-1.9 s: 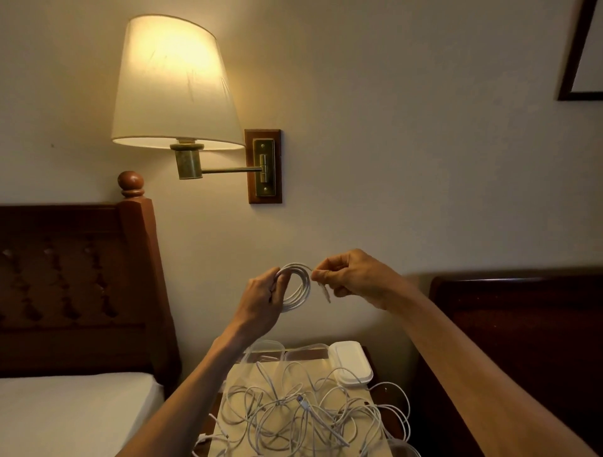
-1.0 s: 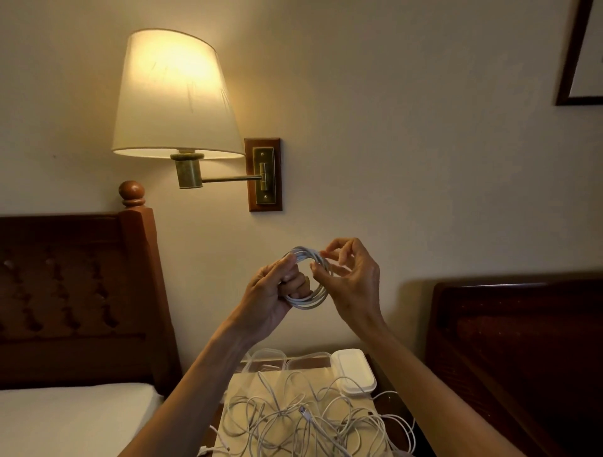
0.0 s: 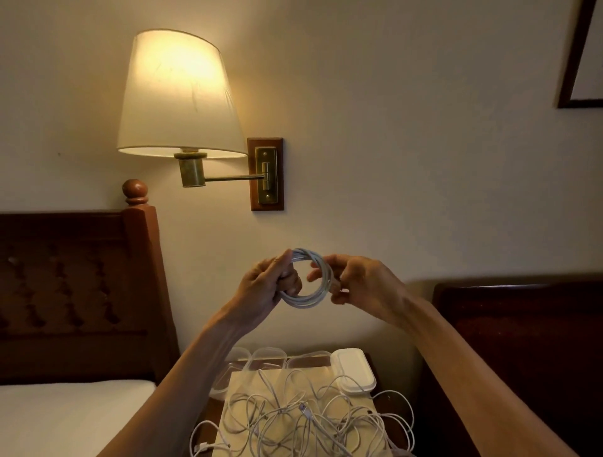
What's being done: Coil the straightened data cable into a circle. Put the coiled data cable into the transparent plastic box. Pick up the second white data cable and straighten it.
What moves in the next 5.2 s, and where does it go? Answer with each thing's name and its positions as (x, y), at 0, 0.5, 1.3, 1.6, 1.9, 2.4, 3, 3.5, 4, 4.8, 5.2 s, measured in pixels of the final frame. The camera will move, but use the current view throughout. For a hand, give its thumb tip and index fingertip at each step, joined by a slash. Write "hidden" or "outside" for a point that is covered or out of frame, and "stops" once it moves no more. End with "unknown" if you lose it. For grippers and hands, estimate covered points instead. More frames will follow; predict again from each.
white data cable: (305, 278) (315, 291) (313, 282) (312, 287) (313, 297) (360, 373) outside outside outside stops
left hand: (291, 255)/(280, 279) (303, 278)/(285, 294) (297, 293)/(308, 295) (295, 301)/(303, 287) (297, 270)/(301, 296) (321, 369)/(335, 377) outside outside outside outside (299, 456)/(318, 433)
right hand: (330, 273)/(312, 271) (327, 267)/(318, 286) (325, 263)/(311, 276) (329, 263)/(318, 278) (330, 276)/(314, 288) (372, 365)/(359, 375) outside outside outside (376, 444)/(361, 433) (347, 428)/(345, 429)

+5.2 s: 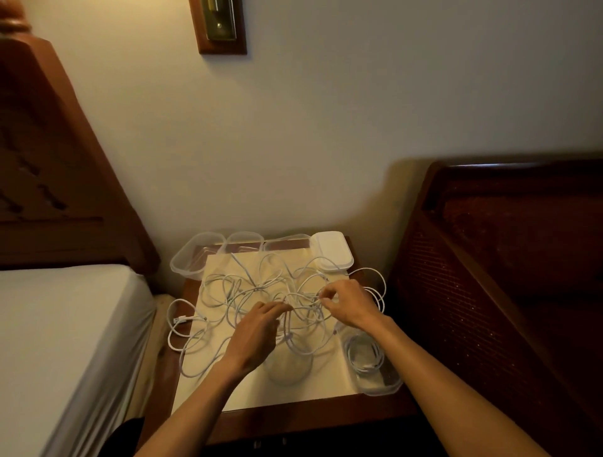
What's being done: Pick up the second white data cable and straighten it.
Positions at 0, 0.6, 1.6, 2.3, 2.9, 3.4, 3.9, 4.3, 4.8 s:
white data cable: (303, 306) (270, 280) (267, 169) (275, 186) (286, 176) (298, 180) (256, 105) (237, 178) (236, 155)
left hand: (273, 324)/(292, 306) (259, 290)/(258, 293) (220, 138)/(225, 139) (260, 177)/(261, 179) (249, 204)/(256, 190) (280, 187)/(275, 211) (133, 102)/(150, 131) (222, 197)/(230, 154) (152, 191)/(160, 195)
right hand: (322, 301)/(320, 301) (288, 271)/(291, 268) (319, 205)/(311, 212) (294, 203)/(288, 212) (323, 165)/(315, 167) (327, 178)/(312, 166) (294, 196)/(296, 220) (247, 171)/(254, 195) (269, 218)/(263, 230)

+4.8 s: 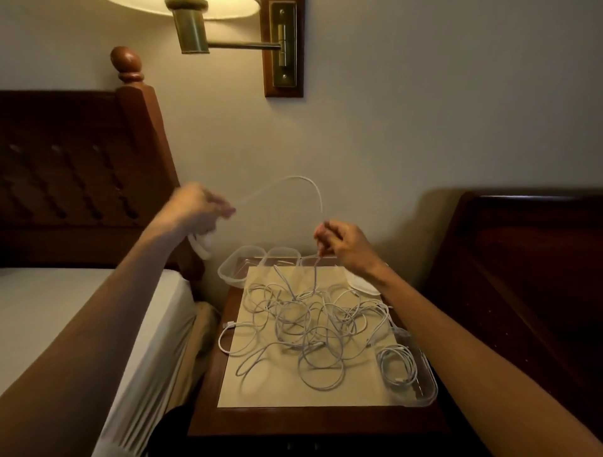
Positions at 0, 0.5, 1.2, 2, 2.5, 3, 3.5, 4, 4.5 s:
white data cable: (300, 178) (296, 201) (295, 210) (297, 205) (314, 249) (309, 227) (326, 221) (304, 216) (326, 228)
left hand: (232, 204)/(237, 208) (283, 186)/(288, 190) (285, 222)/(292, 189) (259, 196)/(263, 206) (327, 241)/(324, 257) (266, 263)/(259, 263) (321, 218)/(320, 231) (244, 243)/(243, 241) (314, 213)/(315, 222)
right hand: (321, 232)/(316, 241) (301, 219)/(296, 228) (302, 216)/(299, 229) (314, 246)/(310, 254) (321, 246)/(321, 251) (344, 232)/(339, 238) (336, 216)/(333, 232) (333, 236)/(321, 242) (330, 246)/(323, 256)

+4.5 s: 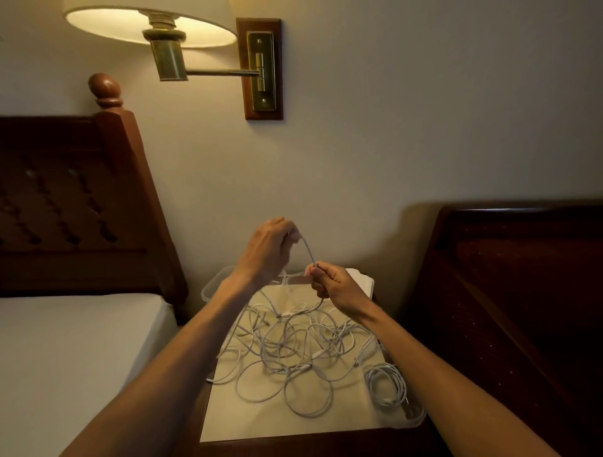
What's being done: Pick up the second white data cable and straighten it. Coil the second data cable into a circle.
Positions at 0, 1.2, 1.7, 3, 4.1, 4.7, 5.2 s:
white data cable: (307, 249) (307, 213) (325, 194) (322, 153) (335, 167) (318, 180) (330, 158)
left hand: (295, 235)/(296, 244) (292, 261)/(296, 279) (313, 239)/(304, 257) (306, 121)/(318, 138) (332, 156)/(318, 183) (304, 126)/(293, 157) (294, 169)/(294, 198)
right hand: (312, 266)/(305, 278) (358, 186)/(343, 187) (350, 152)/(330, 162) (336, 124)/(333, 132) (332, 142)/(317, 167) (333, 152)/(320, 171) (347, 123)/(347, 132)

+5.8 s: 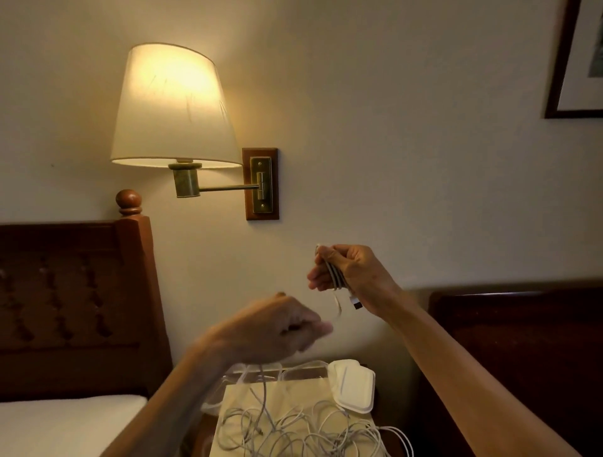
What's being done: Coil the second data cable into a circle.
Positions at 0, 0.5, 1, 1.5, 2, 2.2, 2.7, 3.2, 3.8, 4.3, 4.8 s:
white data cable: (333, 273) (310, 284) (300, 281) (319, 266) (325, 295) (322, 302) (325, 263) (321, 289) (327, 292) (337, 278) (324, 286)
left hand: (334, 324)/(310, 348) (305, 255)/(310, 263) (295, 247)/(303, 266) (283, 272)/(287, 297) (338, 305)/(318, 327) (323, 277)/(306, 290) (269, 301)/(266, 324) (317, 298)/(298, 319) (274, 274)/(270, 288) (238, 300)/(243, 309) (328, 336)/(316, 354)
right hand: (321, 247)/(313, 264) (319, 254)/(306, 279) (310, 253)/(298, 263) (331, 235)/(333, 247) (312, 266)/(306, 290) (314, 273)/(303, 299) (339, 233)/(339, 244) (314, 263)/(307, 287) (337, 260)/(339, 278) (347, 249)/(349, 264) (324, 262)/(315, 287)

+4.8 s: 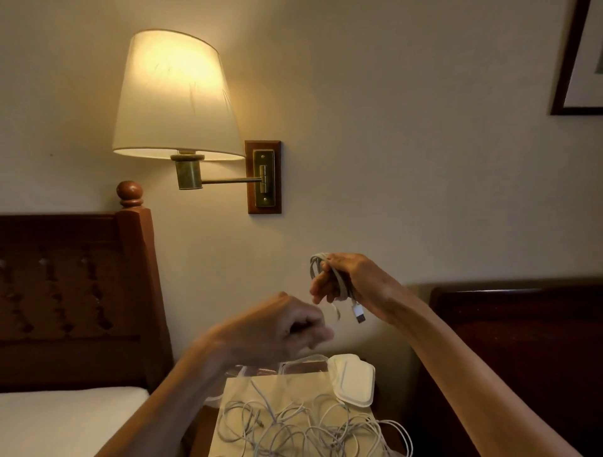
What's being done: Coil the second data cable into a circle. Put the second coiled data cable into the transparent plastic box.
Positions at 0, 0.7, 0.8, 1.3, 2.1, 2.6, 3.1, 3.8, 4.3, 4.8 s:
white data cable: (330, 280) (315, 299) (314, 301) (320, 287) (319, 274) (328, 276) (324, 273) (333, 347) outside outside
left hand: (334, 330)/(322, 347) (284, 288)/(295, 271) (291, 282)/(301, 265) (304, 276)/(315, 278) (304, 266)/(306, 257) (300, 267)/(287, 288) (296, 275)/(312, 264) (307, 333)/(317, 344) outside/(372, 456) outside
right hand: (329, 256)/(321, 281) (311, 270)/(310, 299) (312, 269)/(312, 299) (327, 250)/(324, 277) (321, 233)/(311, 246) (335, 233)/(333, 262) (333, 233)/(326, 259) (345, 326)/(329, 335) outside outside

